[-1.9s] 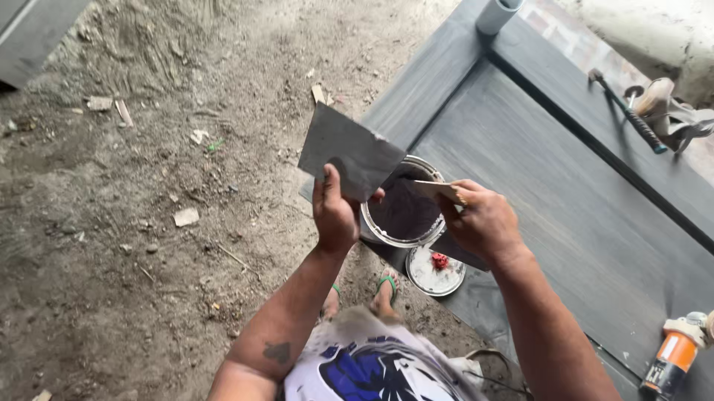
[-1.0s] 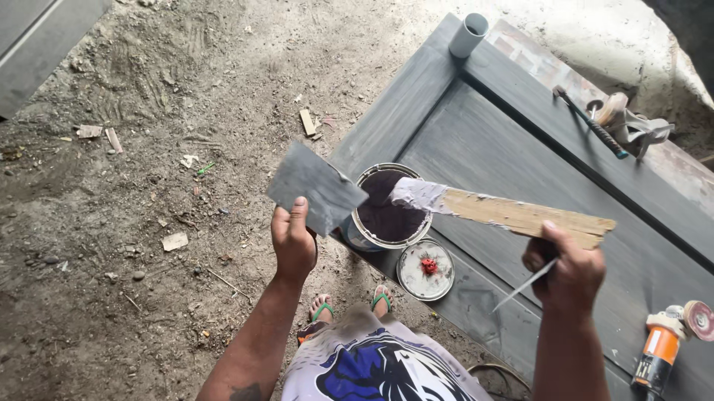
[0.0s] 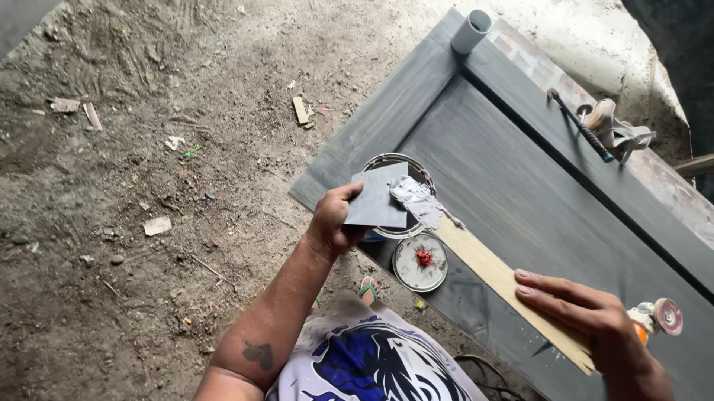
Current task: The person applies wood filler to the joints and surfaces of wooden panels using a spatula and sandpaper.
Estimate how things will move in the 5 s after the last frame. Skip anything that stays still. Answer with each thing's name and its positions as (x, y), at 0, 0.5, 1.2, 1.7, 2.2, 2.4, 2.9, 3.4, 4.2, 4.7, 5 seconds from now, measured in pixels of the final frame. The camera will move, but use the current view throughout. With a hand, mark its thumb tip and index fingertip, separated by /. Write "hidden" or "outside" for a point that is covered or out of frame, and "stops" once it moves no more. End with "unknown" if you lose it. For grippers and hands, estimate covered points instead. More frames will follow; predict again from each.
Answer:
wide metal scraper blade: (379, 196) (373, 190) (314, 233) (311, 241) (315, 259) (321, 282) outside outside outside outside outside
smaller metal scraper blade: (593, 336) (603, 366) (470, 288) (438, 275) (436, 286) (424, 307) outside outside outside outside outside
flat wooden stirring stick: (502, 278) (551, 285) (396, 224) (396, 224) (396, 224) (396, 224) (396, 224) (396, 224) hidden hidden hidden
left hand: (358, 184)/(382, 186) (347, 180)/(368, 177) (290, 228)/(303, 217) (289, 231)/(303, 222) (322, 282)/(303, 256) (309, 298)/(312, 283) outside outside outside outside outside
right hand: (542, 318)/(520, 293) (614, 335)/(594, 305) (498, 267)/(478, 263) (442, 279)/(434, 268) (437, 286)/(427, 273) (423, 314)/(416, 300) outside outside outside outside outside

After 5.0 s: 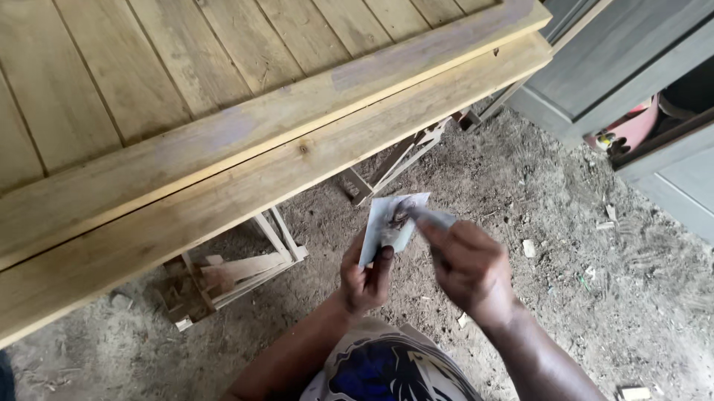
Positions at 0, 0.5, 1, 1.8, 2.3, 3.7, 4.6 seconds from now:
wide metal scraper blade: (392, 225) (377, 230) (373, 233) (365, 224) (352, 220) (342, 209) (349, 233)
smaller metal scraper blade: (435, 221) (423, 220) (420, 228) (406, 229) (413, 231) (407, 254) (428, 252)
left hand: (388, 257)/(382, 235) (373, 264)/(359, 251) (369, 259)/(363, 241) (360, 247)/(362, 227) (326, 233)/(337, 232) (325, 223)/(334, 222) (321, 241)/(329, 234)
right hand: (429, 244)/(414, 226) (417, 237)/(400, 219) (412, 242)/(400, 223) (409, 230)/(383, 223) (413, 238)/(403, 228) (414, 261)/(398, 252) (437, 267)/(435, 256)

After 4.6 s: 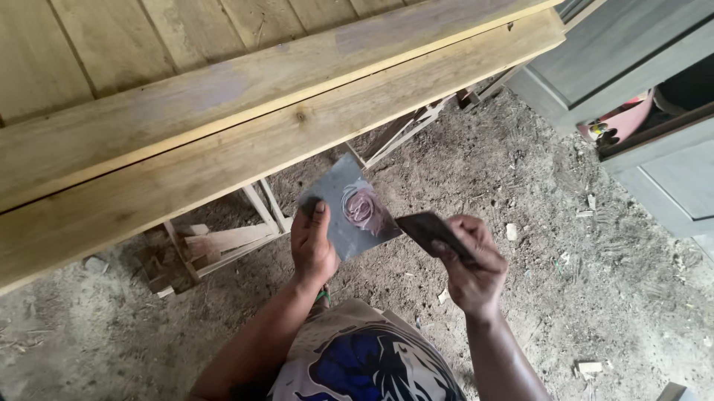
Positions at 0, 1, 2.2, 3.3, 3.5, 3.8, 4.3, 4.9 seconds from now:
wide metal scraper blade: (349, 208) (405, 184) (411, 151) (358, 160) (355, 147) (390, 125) (379, 186) (330, 213)
smaller metal scraper blade: (435, 236) (453, 161) (444, 97) (418, 100) (410, 144) (408, 146) (456, 71) (364, 176)
left hand: (318, 215)/(327, 208) (377, 165)/(387, 154) (389, 141)/(389, 135) (338, 165)/(341, 163) (341, 154)/(337, 151) (393, 134)/(381, 129) (359, 189)/(358, 175) (296, 221)/(300, 200)
right hand: (441, 252)/(443, 241) (466, 99)/(397, 101) (427, 42)/(391, 84) (413, 105)/(416, 98) (417, 160)/(418, 150) (407, 161)/(412, 150) (459, 70)/(440, 34) (333, 138)/(292, 154)

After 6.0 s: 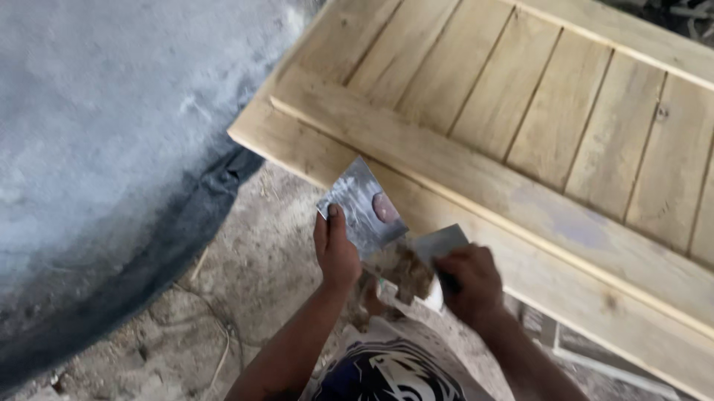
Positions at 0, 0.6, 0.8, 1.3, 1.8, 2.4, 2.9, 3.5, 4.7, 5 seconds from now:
wide metal scraper blade: (363, 207) (429, 175) (402, 152) (374, 111) (407, 111) (472, 125) (429, 133) (424, 132) (395, 118) (404, 132)
smaller metal scraper blade: (441, 250) (456, 118) (496, 97) (363, 163) (435, 179) (487, 171) (551, 229) (534, 223) (529, 216) (453, 162)
left hand: (333, 207)/(340, 197) (419, 169)/(430, 160) (397, 147)/(402, 144) (361, 97)/(377, 97) (398, 99)/(410, 100) (467, 117)/(467, 121) (427, 124)/(428, 128) (418, 123)/(423, 123) (385, 117)/(390, 111) (390, 121)/(398, 119)
right hand: (446, 269)/(448, 261) (444, 135)/(449, 124) (490, 105)/(512, 82) (372, 118)/(409, 117) (437, 168)/(445, 167) (489, 174)/(476, 163) (544, 227)/(536, 224) (530, 225)/(527, 226) (532, 223)/(536, 229) (455, 174)/(455, 172)

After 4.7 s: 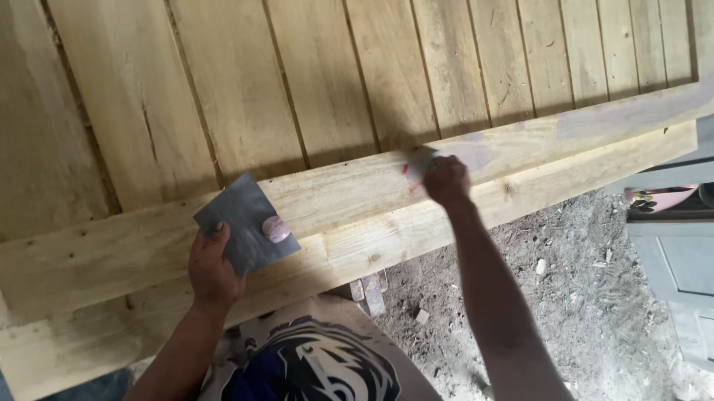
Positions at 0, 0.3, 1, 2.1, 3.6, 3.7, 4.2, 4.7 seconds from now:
wide metal scraper blade: (247, 225) (268, 222) (285, 207) (114, 298) (9, 397) outside outside (239, 346)
smaller metal scraper blade: (423, 164) (337, 192) (360, 252) (235, 267) (145, 245) (165, 239) (315, 209) (411, 217)
left hand: (235, 239)/(231, 221) (240, 225)/(246, 210) (273, 205)/(280, 198) (79, 313)/(86, 289) outside outside outside (214, 372)/(206, 347)
right hand: (431, 173)/(435, 171) (352, 208)/(348, 199) (367, 272)/(350, 258) (266, 276)/(244, 269) (177, 251)/(151, 265) (199, 246)/(176, 259) (342, 218)/(319, 229) (418, 220)/(403, 218)

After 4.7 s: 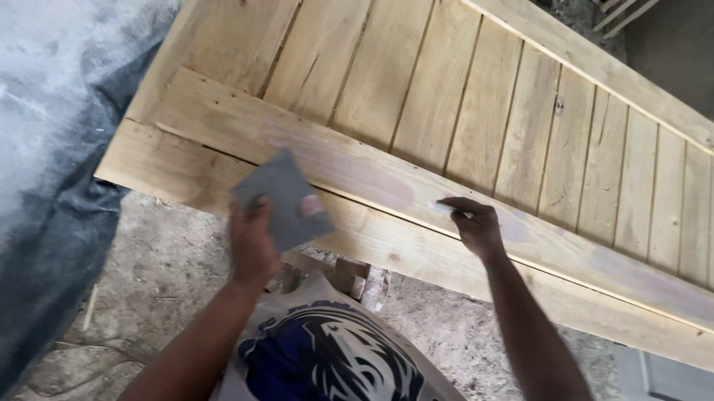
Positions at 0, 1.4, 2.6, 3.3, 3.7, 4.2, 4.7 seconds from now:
wide metal scraper blade: (281, 203) (301, 204) (316, 208) (237, 118) (132, 60) (30, 126) (24, 117)
smaller metal scraper blade: (448, 208) (469, 209) (478, 220) (294, 137) (213, 100) (178, 76) (186, 69)
left hand: (258, 202)/(258, 190) (287, 205)/(283, 193) (300, 217)/(292, 199) (219, 106)/(228, 101) (107, 51)/(121, 51) (8, 125)/(13, 120) outside/(7, 113)
right hand: (452, 215)/(442, 205) (477, 233)/(458, 227) (490, 227)/(474, 218) (311, 152)/(287, 130) (219, 110)/(195, 99) (188, 96)/(175, 69) (200, 83)/(178, 72)

